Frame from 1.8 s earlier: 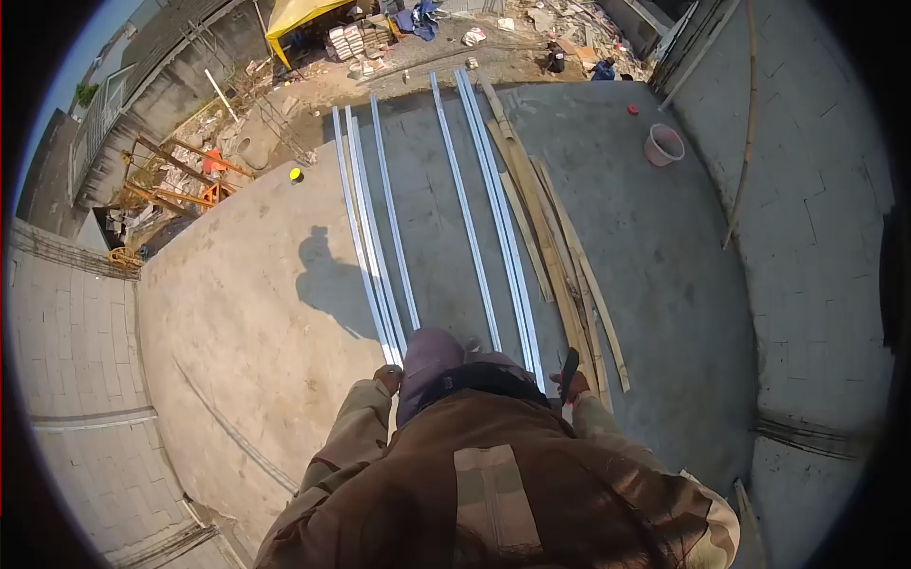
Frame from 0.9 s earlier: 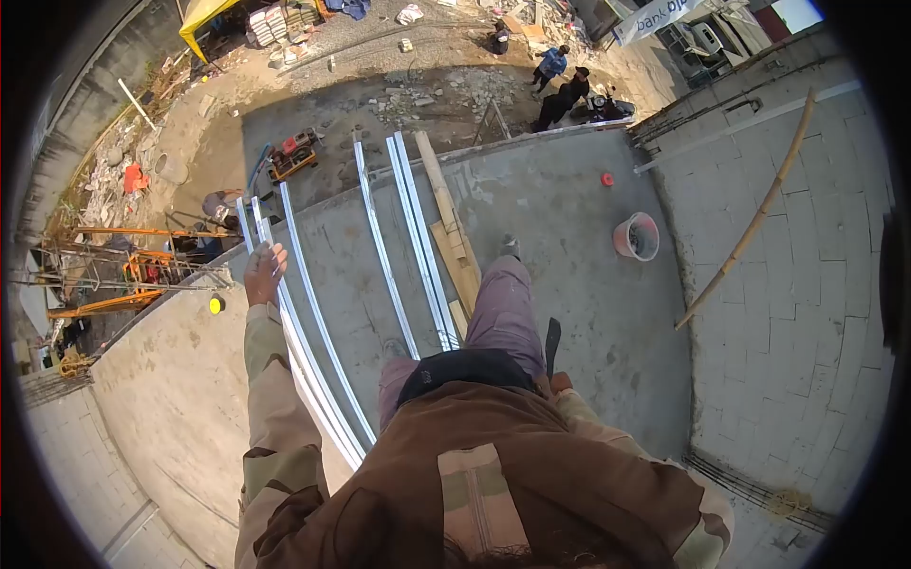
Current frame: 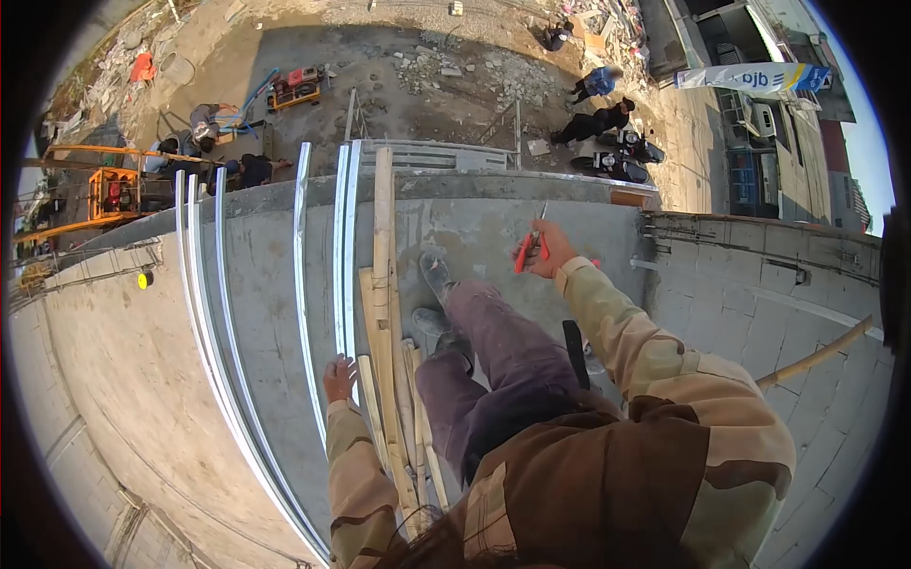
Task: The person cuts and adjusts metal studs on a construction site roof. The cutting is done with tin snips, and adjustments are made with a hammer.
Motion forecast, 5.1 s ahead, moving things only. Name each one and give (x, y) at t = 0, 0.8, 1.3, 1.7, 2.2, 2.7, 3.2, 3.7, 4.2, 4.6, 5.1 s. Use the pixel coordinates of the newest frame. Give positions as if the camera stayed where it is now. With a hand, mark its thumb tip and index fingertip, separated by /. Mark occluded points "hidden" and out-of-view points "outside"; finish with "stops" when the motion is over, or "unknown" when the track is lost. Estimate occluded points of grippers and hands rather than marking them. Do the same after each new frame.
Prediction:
red-handled tin snips: (534, 242) (373, 233) (379, 244) (369, 272) (396, 259) (393, 271) (380, 265) (378, 269) stops
long metal stud: (307, 356) (311, 295) (312, 292) (352, 329) (359, 306) (358, 308) (359, 315) (369, 306) (389, 290) (397, 287) (397, 286)
left hand: (341, 360)/(343, 355) (305, 282)/(287, 286) (306, 274)/(300, 278) (348, 294)/(334, 297) (359, 272)/(344, 266) (352, 270)/(346, 265) (358, 275)/(343, 272) (360, 278)/(346, 274) (362, 279)/(348, 275) stops
right hand: (530, 220)/(527, 236) (367, 226)/(367, 237) (374, 249)/(380, 252) (369, 278)/(366, 268) (391, 256)/(395, 267) (387, 273)/(390, 276) stops

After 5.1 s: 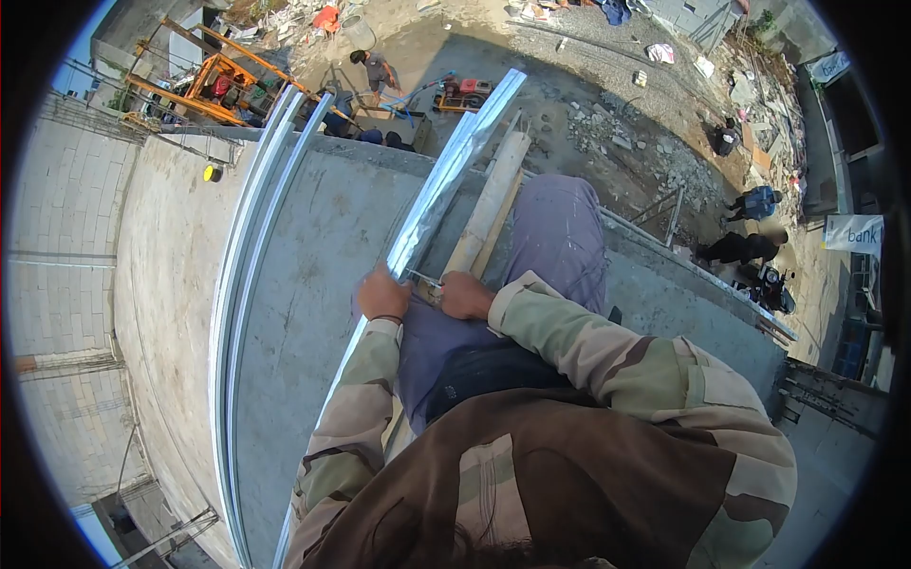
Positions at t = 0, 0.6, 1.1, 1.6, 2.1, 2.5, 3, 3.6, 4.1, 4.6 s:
right hand: (444, 298)/(449, 294) (447, 297)/(455, 296) (447, 300)/(454, 294) (433, 296)/(435, 305) (441, 294)/(450, 290) (435, 297)/(444, 291) (443, 293)/(451, 290) (422, 300)/(425, 295) (445, 298)/(453, 293) (442, 299)/(453, 296)

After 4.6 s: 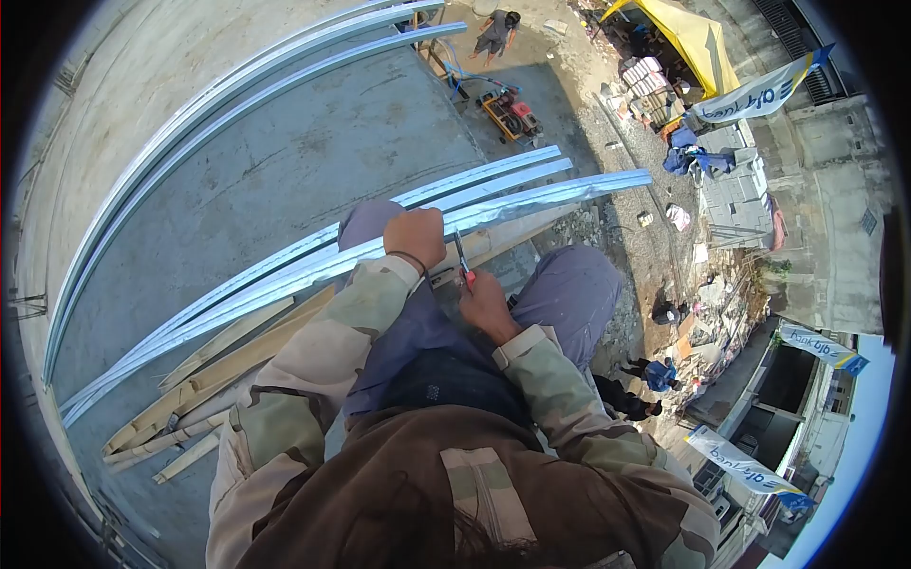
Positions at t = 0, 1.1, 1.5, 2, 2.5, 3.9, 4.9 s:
red-handled tin snips: (465, 269) (461, 273) (457, 274) (451, 265) (448, 269) (585, 265) (569, 258)
long metal stud: (413, 232) (402, 241) (402, 243) (396, 232) (398, 230) (483, 278) (464, 268)
left hand: (433, 243)/(428, 233) (421, 244)/(419, 236) (422, 253)/(417, 239) (426, 254)/(414, 228) (426, 253)/(412, 228) (560, 251)/(537, 269) (482, 287)/(473, 252)
right hand: (458, 278)/(465, 283) (447, 280)/(461, 287) (446, 280)/(457, 286) (446, 275)/(442, 280) (442, 294)/(452, 294) (574, 245)/(578, 241) (548, 240)/(552, 244)

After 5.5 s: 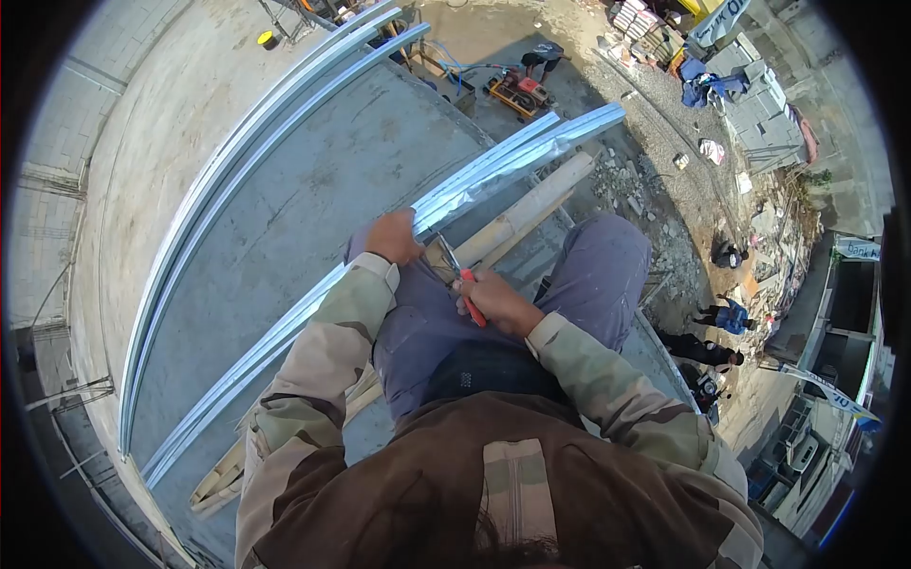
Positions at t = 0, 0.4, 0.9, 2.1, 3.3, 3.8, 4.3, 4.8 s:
red-handled tin snips: (461, 276) (448, 259) (442, 252) (432, 248) (431, 256) (437, 254) (432, 246) (432, 244)
long metal stud: (393, 236) (391, 234) (395, 232) (383, 229) (373, 231) (373, 232) stops
left hand: (419, 247)/(411, 224) (416, 244)/(408, 223) (415, 243)/(406, 220) (406, 234)/(397, 216) (395, 232)/(390, 219) (395, 237)/(390, 223) stops
right hand: (455, 283)/(458, 291) (450, 279)/(467, 272) (438, 274)/(453, 270) (438, 267)/(445, 260) (422, 264)/(429, 279) (435, 275)/(441, 274) (428, 265)/(438, 271) (422, 265)/(434, 271)

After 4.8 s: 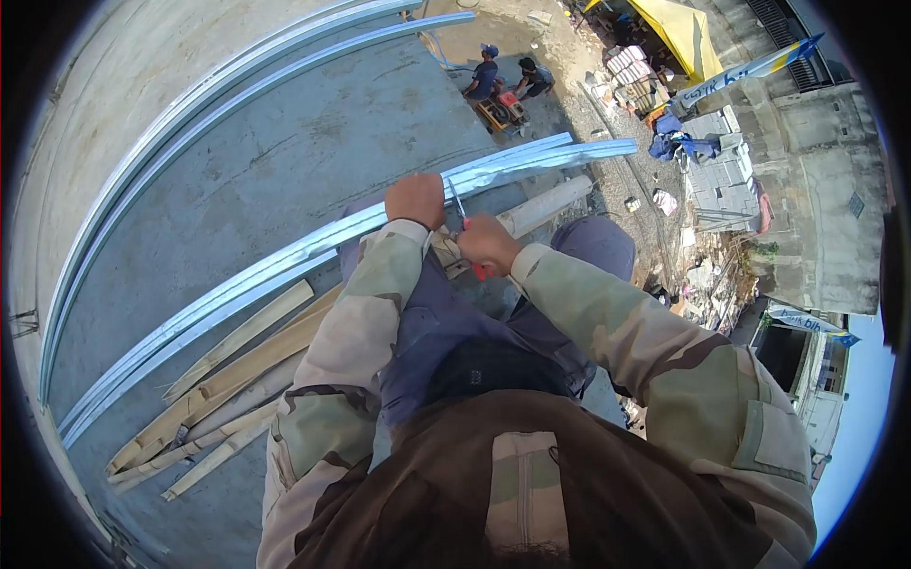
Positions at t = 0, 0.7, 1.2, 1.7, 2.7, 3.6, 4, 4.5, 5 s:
red-handled tin snips: (464, 222) (457, 226) (449, 243) (439, 225) (442, 228) (554, 137) (486, 175) (446, 206) (454, 226)
long metal stud: (410, 201) (404, 206) (403, 194) (404, 201) (403, 206) (359, 318) (346, 169) (381, 184) (396, 217)
short dented metal stud offcut: hidden hidden hidden hidden hidden (494, 182) (517, 59) (529, 128) (516, 156)
left hand: (430, 203)/(429, 196) (427, 203)/(422, 193) (428, 204)/(417, 190) (430, 207)/(419, 194) (423, 209)/(416, 196) (474, 298)/(468, 261) (454, 176)/(440, 140) (456, 195)/(469, 100) (461, 228)/(484, 162)
right hand: (449, 241)/(459, 250) (445, 235)/(459, 239) (445, 262)/(456, 264) (442, 240)/(448, 240) (436, 237)/(444, 236) (531, 121)/(527, 133) (477, 158)/(468, 169) (433, 242)/(432, 216) (441, 261)/(447, 243)

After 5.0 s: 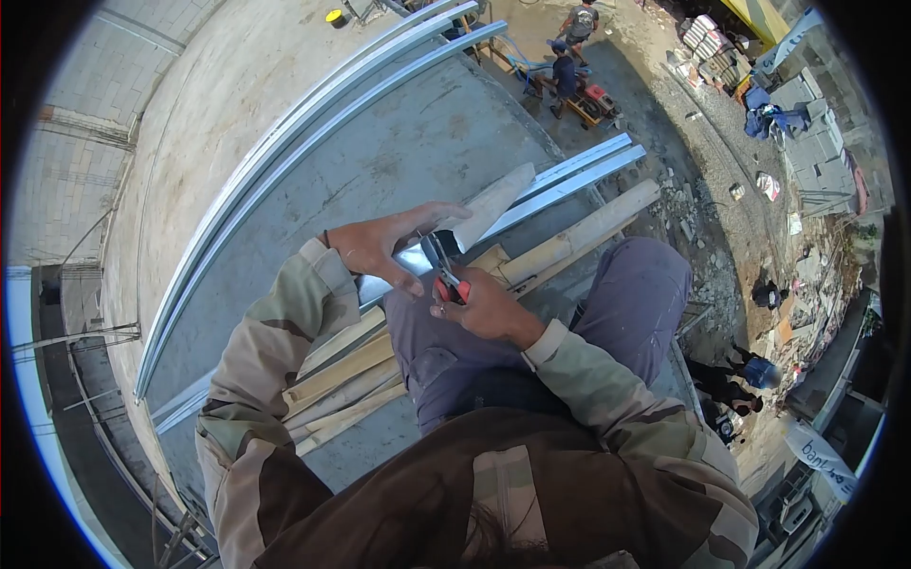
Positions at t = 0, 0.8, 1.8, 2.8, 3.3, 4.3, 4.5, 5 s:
red-handled tin snips: (448, 277) (451, 294) (462, 303) (499, 263) (634, 228) (572, 197) (537, 226) (510, 238)
long metal stud: (367, 289) (379, 303) (394, 305) (414, 365) (309, 240) (386, 232) stops
short dented metal stud offcut: (485, 208) (500, 204) (493, 213) (471, 272) (615, 197) (485, 225) (523, 250) (487, 237)
left hand: (421, 294)/(461, 216) (427, 301)/(470, 236) (434, 302)/(471, 244) (462, 370)/(501, 306) (415, 180)/(402, 132) (469, 213)/(498, 209) (501, 230)/(529, 232) (457, 217)/(486, 210)
right hand: (435, 312)/(443, 293) (432, 325)/(440, 318) (445, 324)/(457, 310) (475, 263)/(478, 264) (599, 219)/(612, 213) (543, 202)/(554, 215) (548, 212)/(548, 232) (538, 238)/(553, 232)

